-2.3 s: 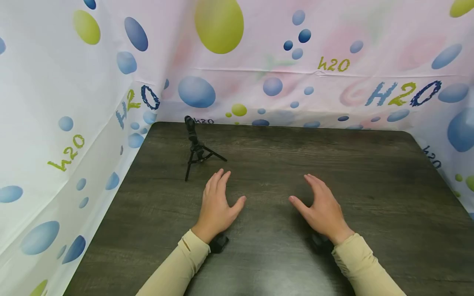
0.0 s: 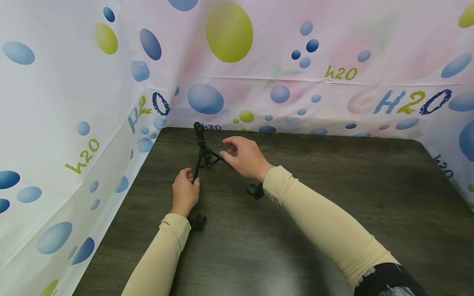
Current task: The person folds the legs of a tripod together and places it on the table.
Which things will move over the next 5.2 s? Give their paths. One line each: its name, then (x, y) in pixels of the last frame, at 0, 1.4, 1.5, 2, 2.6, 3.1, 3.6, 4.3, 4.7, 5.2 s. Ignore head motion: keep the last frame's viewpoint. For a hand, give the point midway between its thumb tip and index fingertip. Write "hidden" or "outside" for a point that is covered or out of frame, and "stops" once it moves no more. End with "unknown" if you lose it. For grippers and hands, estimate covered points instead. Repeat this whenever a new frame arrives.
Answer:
right hand: (221, 148) (197, 126) (197, 127) (196, 128) stops

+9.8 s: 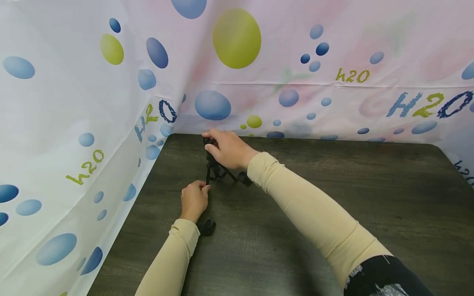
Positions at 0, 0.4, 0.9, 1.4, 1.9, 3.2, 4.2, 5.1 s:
right hand: (203, 140) (203, 141) (201, 143) (201, 145) (201, 141) (200, 140) (218, 144) (226, 176)

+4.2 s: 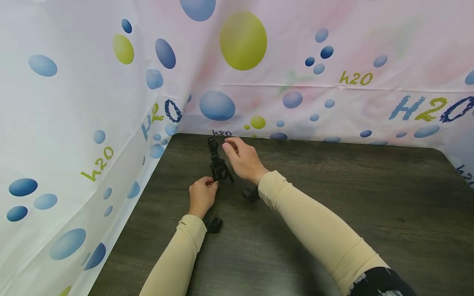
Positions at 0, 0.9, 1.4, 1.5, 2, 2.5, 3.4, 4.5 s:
right hand: (223, 143) (230, 176) (230, 177) (229, 177) (228, 178) (228, 176) (228, 183) (220, 191)

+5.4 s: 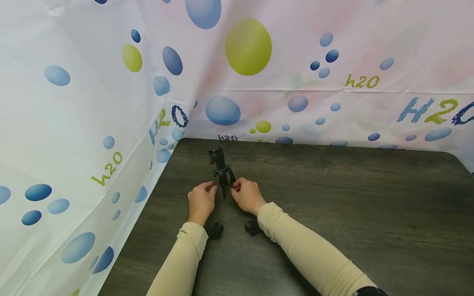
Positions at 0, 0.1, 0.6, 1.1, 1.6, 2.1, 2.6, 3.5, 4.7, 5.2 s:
left hand: (215, 184) (216, 187) (222, 188) (221, 186) (219, 185) (219, 185) (218, 185) (218, 184) (217, 180) (208, 171)

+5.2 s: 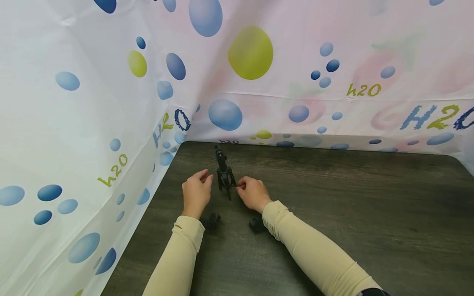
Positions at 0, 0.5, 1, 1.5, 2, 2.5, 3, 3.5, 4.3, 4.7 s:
left hand: (210, 173) (212, 153) (221, 150) (221, 152) (221, 153) (218, 153) (210, 151) (200, 152) (195, 159) (194, 162)
right hand: (236, 188) (236, 181) (231, 180) (231, 180) (231, 180) (230, 179) (232, 178) (234, 177) (240, 179) (240, 181)

